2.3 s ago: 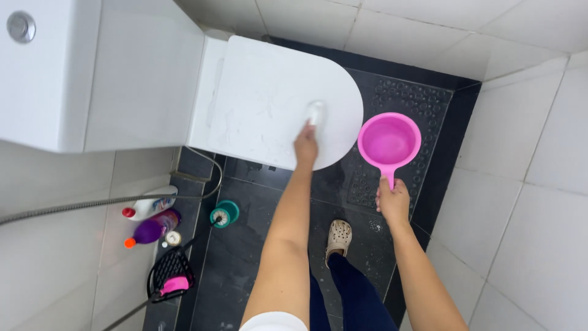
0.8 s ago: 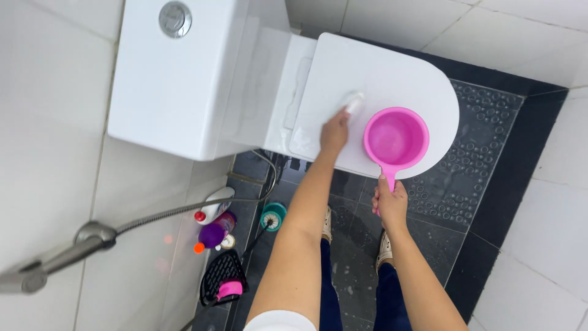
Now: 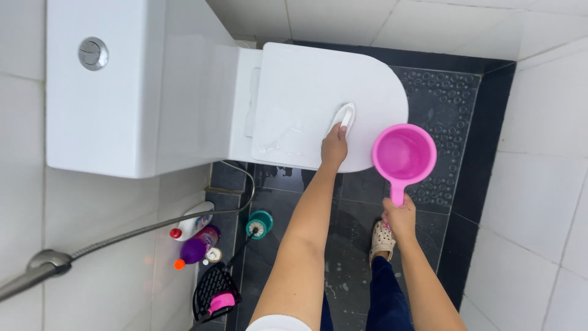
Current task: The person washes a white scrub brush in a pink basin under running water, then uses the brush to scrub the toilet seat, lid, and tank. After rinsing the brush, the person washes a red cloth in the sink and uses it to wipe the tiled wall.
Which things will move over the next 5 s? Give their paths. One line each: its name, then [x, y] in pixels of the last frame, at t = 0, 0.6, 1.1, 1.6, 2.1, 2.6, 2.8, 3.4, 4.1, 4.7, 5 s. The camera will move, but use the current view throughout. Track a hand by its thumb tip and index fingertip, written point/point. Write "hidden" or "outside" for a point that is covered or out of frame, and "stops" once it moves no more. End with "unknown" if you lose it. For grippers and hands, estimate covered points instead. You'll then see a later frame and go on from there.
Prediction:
white scrub brush: [343, 120] [373, 132] [377, 138] [379, 150] [295, 143] [226, 179] [222, 178] [216, 147] [176, 159] [166, 130] [139, 102]
pink water dipper: [403, 154] [465, 160] [459, 157] [460, 157] [431, 136] [302, 128] [253, 121] [295, 92] [339, 103] [128, 13] outside
white toilet lid: [326, 108] [326, 108] [337, 99] [355, 98] [326, 79] [251, 62] [226, 60] [219, 53] [214, 65] [206, 67] [206, 67]
left hand: [343, 127]/[341, 123] [388, 158]/[370, 135] [384, 157]/[375, 141] [400, 162]/[382, 150] [355, 157]/[311, 146] [268, 180]/[259, 180] [252, 186]/[252, 183] [238, 144]/[242, 148] [194, 180]/[179, 160] [150, 145]/[131, 127] [130, 114]/[111, 94]
right hand: [383, 200]/[389, 198] [445, 207]/[451, 206] [449, 206]/[453, 204] [449, 210]/[455, 208] [421, 213]/[429, 208] [315, 213]/[322, 208] [280, 203]/[290, 202] [332, 164]/[340, 158] [383, 148]/[403, 155] [224, 89]/[280, 85] [194, 65]/[254, 66]

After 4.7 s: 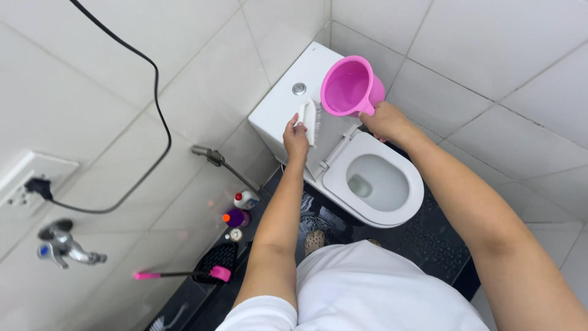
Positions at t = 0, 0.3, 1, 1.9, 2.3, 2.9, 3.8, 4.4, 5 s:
white scrub brush: [310, 122] [311, 108] [347, 94] [317, 123] [326, 89] [343, 133] [367, 134] [404, 166] [401, 196]
pink water dipper: [352, 88] [351, 82] [390, 125] [346, 121] [364, 88] [374, 151] [413, 165] [432, 175] [441, 206]
left hand: [302, 123]/[298, 114] [306, 109]/[303, 100] [345, 113]/[349, 103] [318, 133]/[316, 129] [327, 103]/[325, 98] [343, 141]/[342, 139] [369, 141]/[369, 136] [403, 173]/[404, 169] [399, 199]/[399, 196]
right hand: [360, 114]/[372, 123] [354, 106]/[367, 116] [388, 147]/[389, 156] [346, 145]/[353, 148] [363, 112]/[362, 117] [368, 169]/[367, 176] [403, 184]/[405, 189] [422, 196]/[427, 199] [428, 228]/[432, 233]

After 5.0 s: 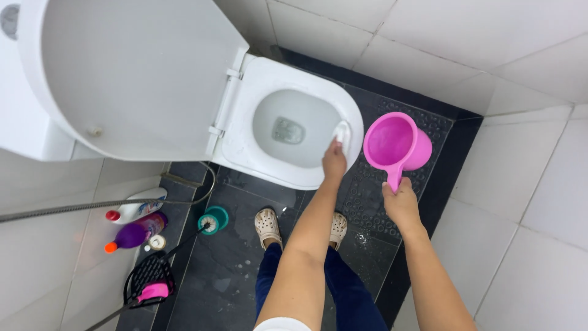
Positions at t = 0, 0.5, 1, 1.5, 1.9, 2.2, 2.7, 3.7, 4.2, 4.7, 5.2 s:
white scrub brush: [342, 136] [318, 176] [253, 154] [242, 160] [288, 180] [283, 178] [341, 176] [320, 160] [192, 159] [152, 170] [95, 108]
pink water dipper: [396, 143] [355, 176] [284, 164] [282, 173] [341, 187] [378, 189] [394, 194] [388, 181] [306, 141] [150, 49] outside
white toilet seat: [292, 126] [292, 126] [292, 126] [292, 126] [292, 126] [292, 126] [292, 126] [300, 132] [215, 117] [98, 96] [99, 55]
left hand: [339, 144]/[339, 136] [315, 178]/[313, 169] [248, 163]/[248, 155] [239, 165]/[237, 158] [286, 187]/[283, 179] [282, 188]/[281, 179] [348, 186]/[342, 180] [332, 199]/[319, 173] [237, 198]/[209, 181] [171, 191]/[173, 180] [115, 117]/[117, 112]
right hand: [385, 183]/[393, 185] [344, 219]/[357, 216] [275, 209]/[287, 206] [277, 215]/[287, 210] [329, 227]/[336, 226] [362, 228]/[368, 227] [382, 228]/[384, 232] [372, 229]/[373, 230] [285, 212]/[297, 217] [169, 125]/[189, 134] [227, 64]/[239, 66]

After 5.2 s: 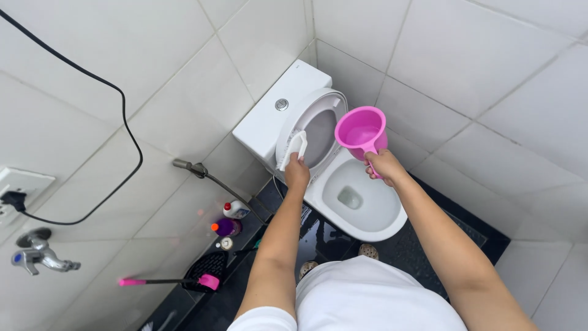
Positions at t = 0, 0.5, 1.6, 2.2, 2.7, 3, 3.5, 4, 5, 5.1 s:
white scrub brush: [294, 150] [306, 139] [314, 120] [329, 115] [337, 148] [333, 171] [306, 182] [302, 189] [367, 246] [388, 255]
pink water dipper: [361, 131] [367, 116] [357, 71] [376, 105] [372, 126] [371, 144] [334, 162] [345, 170] [425, 257] [428, 259]
white toilet seat: [315, 135] [319, 135] [329, 161] stops
left hand: [301, 156]/[299, 154] [317, 150]/[313, 144] [323, 130]/[318, 123] [341, 125]/[338, 117] [345, 151]/[343, 145] [338, 176]/[338, 171] [318, 187]/[315, 181] [309, 196]/[308, 189] [368, 249]/[366, 240] [384, 257]/[385, 250]
right hand: [366, 155]/[368, 157] [378, 146]/[377, 143] [366, 106]/[365, 100] [376, 135]/[378, 130] [370, 156]/[372, 151] [366, 175]/[370, 168] [332, 195]/[337, 186] [346, 202]/[347, 196] [412, 286]/[416, 281] [414, 288]/[419, 281]

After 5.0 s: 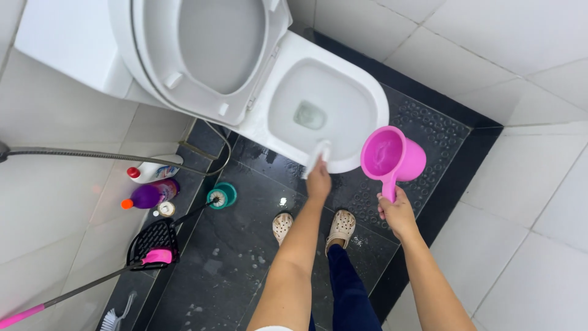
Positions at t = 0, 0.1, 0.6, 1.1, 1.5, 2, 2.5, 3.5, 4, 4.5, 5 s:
white scrub brush: [318, 158] [345, 163] [360, 143] [315, 75] [272, 85] [221, 127] [104, 82] outside outside outside outside
pink water dipper: [391, 154] [395, 156] [401, 129] [372, 59] [329, 31] [299, 56] [212, 14] outside outside outside outside
left hand: [320, 161]/[316, 151] [341, 167]/[341, 157] [364, 146]/[363, 142] [318, 81]/[316, 78] [270, 88]/[269, 86] [224, 134]/[223, 131] [92, 126]/[87, 114] outside outside outside outside
right hand: [378, 195]/[383, 187] [382, 197]/[387, 186] [383, 171]/[391, 158] [352, 119]/[361, 95] [312, 100]/[319, 72] [298, 122]/[306, 103] [250, 117]/[253, 108] outside outside outside outside

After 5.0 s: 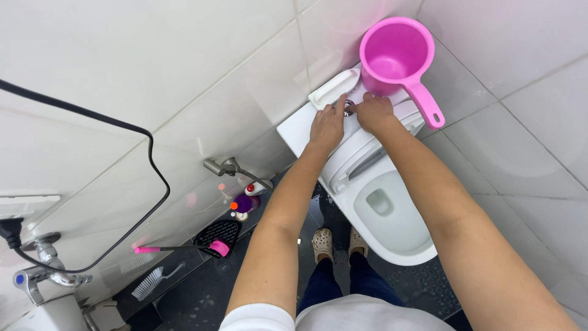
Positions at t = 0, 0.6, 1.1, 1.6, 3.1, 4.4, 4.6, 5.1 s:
left hand: [338, 118]/[345, 94] [340, 112]/[352, 94] [399, 205]/[402, 196] [419, 249]/[421, 241] [425, 276]/[429, 267] [420, 133]/[416, 126] [396, 155]/[395, 146] [276, 260]/[284, 249]
right hand: [364, 111]/[348, 108] [370, 117]/[356, 110] [421, 226]/[418, 214] [452, 284]/[453, 274] [471, 301]/[467, 295] [427, 212]/[422, 205] [412, 216]/[406, 210] [302, 261]/[300, 255]

